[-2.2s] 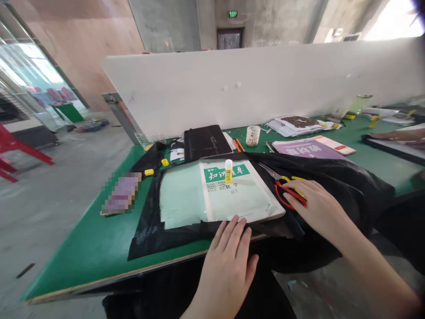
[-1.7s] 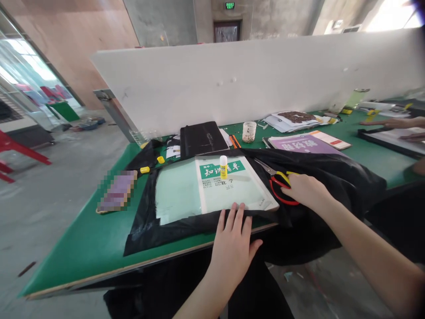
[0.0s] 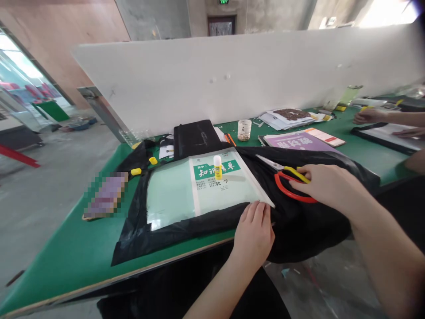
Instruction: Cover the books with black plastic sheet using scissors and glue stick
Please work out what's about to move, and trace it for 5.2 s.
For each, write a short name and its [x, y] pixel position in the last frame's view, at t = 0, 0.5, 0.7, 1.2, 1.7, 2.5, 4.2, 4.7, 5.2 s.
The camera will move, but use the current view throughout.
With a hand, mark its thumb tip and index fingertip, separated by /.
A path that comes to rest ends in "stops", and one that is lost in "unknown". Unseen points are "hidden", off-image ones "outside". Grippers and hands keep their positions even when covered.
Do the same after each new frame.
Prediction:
red and yellow handled scissors: [283, 172] [258, 123] [226, 123] [210, 144] stops
yellow and white glue stick: [218, 167] [218, 167] [218, 167] [218, 167] [218, 167] [218, 167] [242, 134] [243, 136] [233, 139]
large black plastic sheet: [297, 210] [297, 210] [297, 210] [297, 210] [296, 192] [300, 194] [257, 186] stops
left hand: [270, 225]/[271, 206] [269, 223]/[270, 205] [269, 223]/[270, 205] [269, 222]/[268, 209] [265, 227]/[269, 210] [229, 238]/[234, 225] unknown
right hand: [290, 182]/[298, 174] [264, 134]/[268, 122] [232, 131]/[234, 123] [213, 147]/[217, 144] [274, 198]/[268, 193] [295, 215]/[284, 207] [238, 141]/[242, 140] [241, 144]/[247, 145] [226, 181]/[225, 170]

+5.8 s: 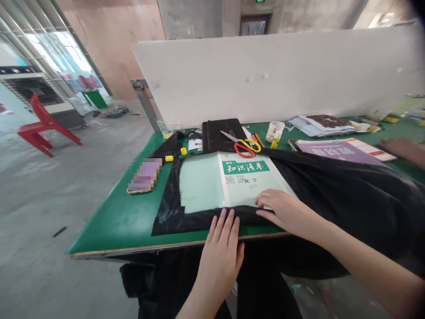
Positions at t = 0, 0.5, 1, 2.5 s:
red and yellow handled scissors: [241, 143] [241, 143] [241, 143] [243, 133]
large black plastic sheet: [324, 195] [322, 196] [314, 207] [314, 207]
left hand: [241, 242]/[242, 219] [244, 243]/[242, 217] [245, 244]/[242, 217] [251, 243]/[248, 217]
right hand: [258, 211]/[261, 213] [258, 210]/[260, 210] [256, 164]/[254, 159] [245, 140]/[242, 140]

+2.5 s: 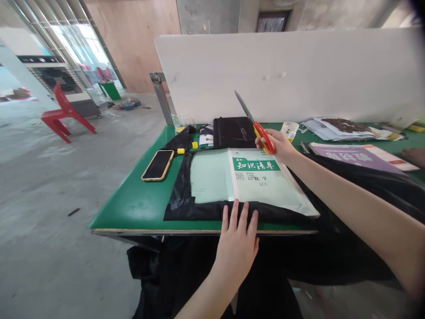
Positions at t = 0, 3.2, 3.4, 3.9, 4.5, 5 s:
red and yellow handled scissors: [258, 129] [268, 180] [269, 183] stops
left hand: [260, 236]/[258, 212] [282, 242]/[278, 216] [282, 241]/[278, 215] [281, 238]/[277, 215] [282, 236]/[278, 215] [282, 234]/[279, 214]
right hand: [260, 136]/[257, 136] [277, 188]/[275, 176] [277, 189]/[276, 179] unknown

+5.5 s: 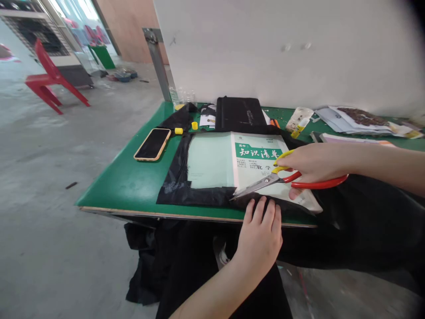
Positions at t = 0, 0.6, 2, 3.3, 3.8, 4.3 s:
red and yellow handled scissors: [281, 178] [278, 181] [281, 186] [287, 218] [280, 240] [265, 254]
large black plastic sheet: [343, 204] [343, 204] [343, 204] [337, 196] [350, 219] [349, 216]
left hand: [281, 228]/[281, 207] [281, 228]/[281, 207] [281, 228]/[281, 207] [274, 255]/[282, 247] [229, 191]/[230, 181] [235, 196]/[236, 191]
right hand: [290, 188]/[289, 176] [286, 192]/[287, 175] [287, 201]/[293, 184] [284, 235]/[295, 229] [271, 253]/[289, 251] [256, 266]/[271, 255]

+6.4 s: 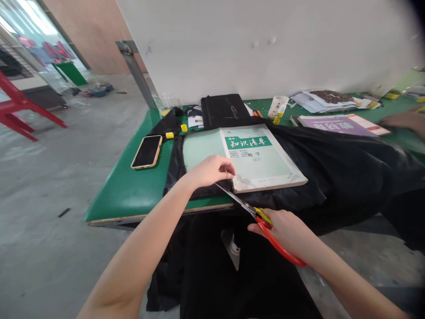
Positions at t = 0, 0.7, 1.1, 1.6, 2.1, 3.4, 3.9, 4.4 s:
red and yellow handled scissors: [258, 216] [258, 215] [254, 212] [253, 211] [253, 211] [291, 210] hidden hidden
small black plastic scrap: hidden hidden hidden hidden hidden [158, 150] [149, 160] [143, 181]
left hand: [233, 177]/[235, 177] [232, 175]/[234, 175] [233, 175]/[234, 175] [233, 175]/[234, 174] [233, 174]/[234, 174] [164, 144]/[163, 143] [159, 160]/[159, 155] [199, 135]/[199, 126]
right hand: [249, 223]/[263, 226] [250, 228]/[265, 225] [245, 221]/[259, 223] [243, 216]/[260, 225] [245, 218]/[259, 223] [281, 217]/[300, 229] unknown

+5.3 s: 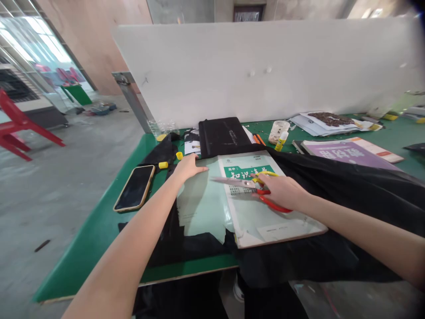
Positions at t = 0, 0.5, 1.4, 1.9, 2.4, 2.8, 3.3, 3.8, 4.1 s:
red and yellow handled scissors: [256, 186] [263, 201] [313, 197] [353, 201] [350, 194] [351, 177] [320, 171] [287, 166] [264, 161]
green and white textbook: [240, 199] [242, 210] [247, 212] [247, 211] [247, 211] [249, 212] stops
large black plastic sheet: [335, 204] [342, 208] [349, 235] [367, 249] [364, 244] [360, 232] [360, 232] [356, 228] [357, 228]
left hand: [208, 168]/[199, 158] [209, 177]/[201, 167] [198, 224]/[199, 198] [206, 221]/[204, 196] [214, 226]/[209, 196] unknown
right hand: [255, 192]/[260, 181] [264, 210]/[260, 188] [303, 205]/[317, 203] [347, 208]/[359, 209] [346, 204]/[353, 197] [352, 188]/[358, 181] unknown

